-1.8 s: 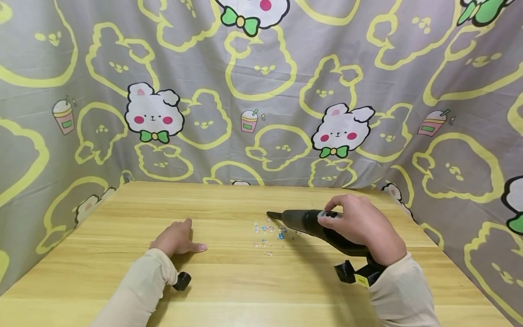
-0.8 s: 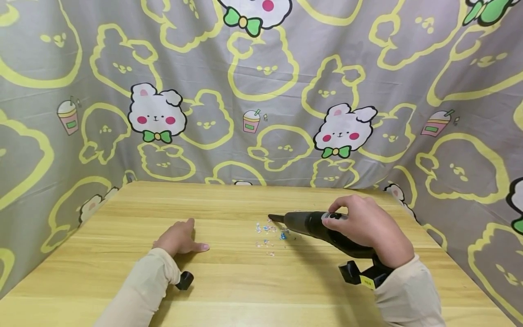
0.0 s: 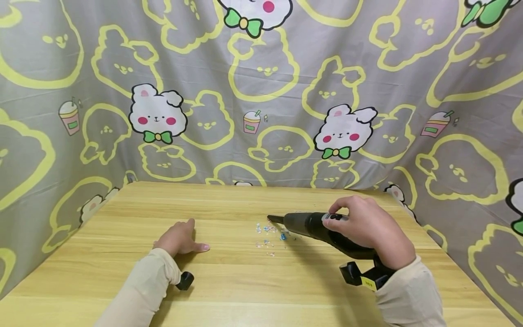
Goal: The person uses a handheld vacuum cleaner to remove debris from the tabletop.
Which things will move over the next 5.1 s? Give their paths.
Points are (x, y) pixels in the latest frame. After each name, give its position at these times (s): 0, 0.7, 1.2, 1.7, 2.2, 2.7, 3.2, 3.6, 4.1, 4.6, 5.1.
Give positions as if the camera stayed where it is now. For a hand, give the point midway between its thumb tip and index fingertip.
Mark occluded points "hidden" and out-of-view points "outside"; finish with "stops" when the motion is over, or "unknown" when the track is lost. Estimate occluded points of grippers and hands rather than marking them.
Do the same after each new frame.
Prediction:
black handheld vacuum cleaner: (319, 226) (318, 227) (316, 228) (318, 225) (316, 225) (314, 225) (313, 225) (313, 222) stops
right hand: (326, 222) (325, 223) (324, 224) (325, 221) (324, 221) (321, 221) (320, 221) (321, 218) stops

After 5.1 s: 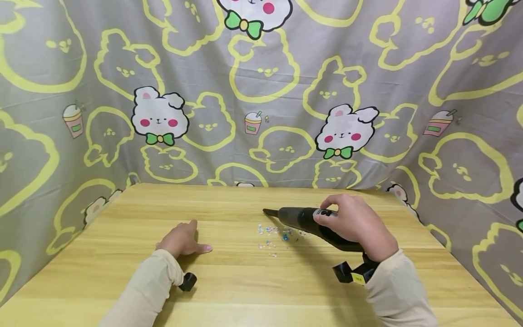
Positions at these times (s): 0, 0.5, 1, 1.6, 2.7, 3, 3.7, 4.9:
black handheld vacuum cleaner: (311, 221) (313, 226) (314, 229) (314, 230) (316, 231) stops
right hand: (318, 216) (321, 221) (321, 224) (321, 225) (323, 227) (324, 227) (327, 232) (328, 230)

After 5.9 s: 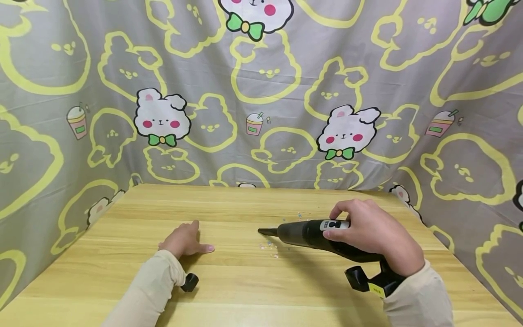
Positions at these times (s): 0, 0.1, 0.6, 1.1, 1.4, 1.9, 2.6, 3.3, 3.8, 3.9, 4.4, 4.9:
black handheld vacuum cleaner: (318, 234) (318, 234) (322, 234) (325, 238) (326, 241) (326, 242) (327, 245) (325, 244) (327, 242) (327, 242) (326, 242) (331, 242)
right hand: (327, 231) (327, 231) (332, 230) (335, 234) (337, 236) unknown

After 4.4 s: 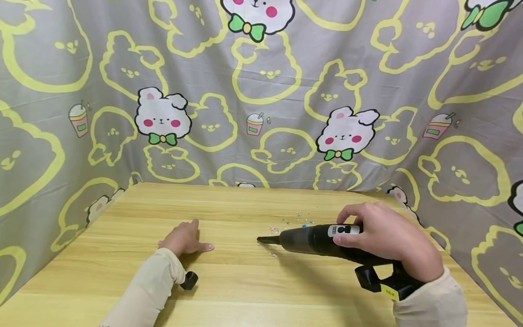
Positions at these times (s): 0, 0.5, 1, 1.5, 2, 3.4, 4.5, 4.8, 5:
black handheld vacuum cleaner: (325, 240) (330, 240) (333, 240) (334, 241) (335, 239) (340, 233) (346, 229) stops
right hand: (336, 236) (341, 235) (344, 236) (344, 237) (346, 234) (351, 228) (356, 226) stops

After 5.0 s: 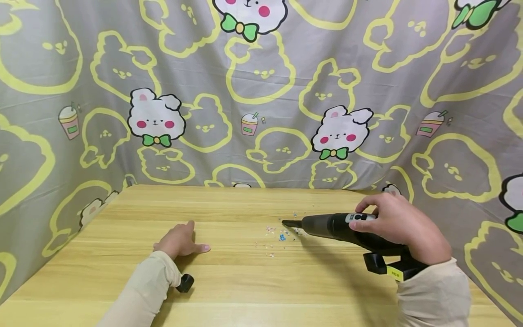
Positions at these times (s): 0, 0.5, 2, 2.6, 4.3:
black handheld vacuum cleaner: (344, 227) (345, 228) (341, 228) (335, 217) (335, 214)
right hand: (353, 224) (354, 224) (350, 223) (349, 207) (341, 224)

